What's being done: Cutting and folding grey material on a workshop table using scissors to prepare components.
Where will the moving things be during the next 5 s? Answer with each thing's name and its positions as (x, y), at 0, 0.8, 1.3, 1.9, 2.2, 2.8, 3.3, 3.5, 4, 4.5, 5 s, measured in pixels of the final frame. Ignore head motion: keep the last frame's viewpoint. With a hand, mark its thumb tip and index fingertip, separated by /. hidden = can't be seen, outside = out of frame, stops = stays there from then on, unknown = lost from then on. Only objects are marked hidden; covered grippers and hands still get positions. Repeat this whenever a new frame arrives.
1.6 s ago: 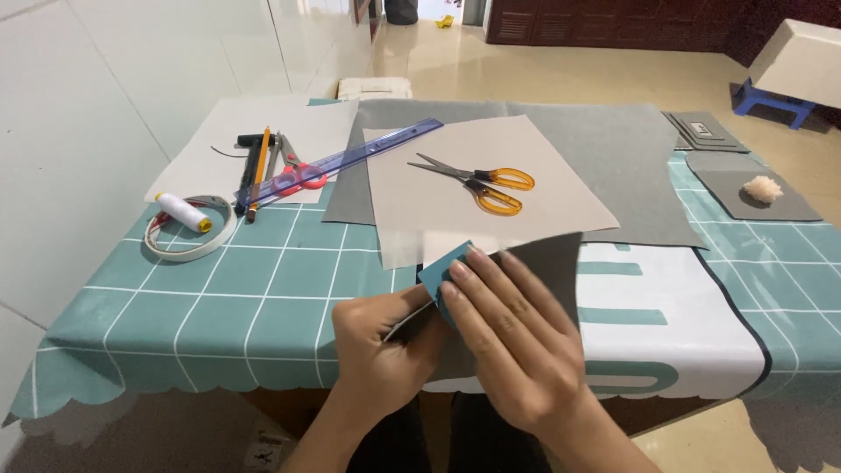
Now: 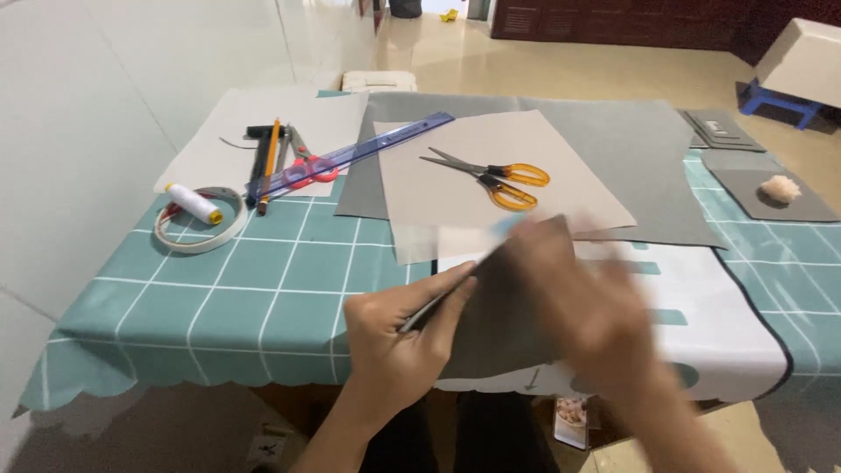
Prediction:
grey fabric piece: (497, 309) (497, 313) (509, 304) (492, 313) (481, 318) (501, 318) (502, 313) (498, 318) (496, 321) (491, 324) (503, 311)
small blue sanding block: (510, 229) (524, 214) (559, 203) (502, 229) (450, 277) (527, 224) (547, 228) (520, 241) (524, 250) (509, 260) (567, 221)
left hand: (466, 287)/(469, 266) (465, 286)/(467, 262) (468, 285)/(466, 263) (466, 289)/(455, 289) (458, 294)/(452, 320) (470, 295)/(469, 270) (469, 305)/(479, 285) (474, 307)/(481, 287) (477, 299)/(472, 284) (475, 307)/(467, 293) (473, 307)/(465, 297)
right hand: (549, 279)/(512, 247) (561, 257)/(524, 227) (594, 239)/(555, 210) (554, 282)/(512, 237) (479, 325)/(448, 285) (579, 257)/(532, 223) (582, 258)/(551, 240) (547, 274)/(518, 254) (544, 291)/(511, 270) (537, 295)/(498, 282) (591, 250)/(557, 233)

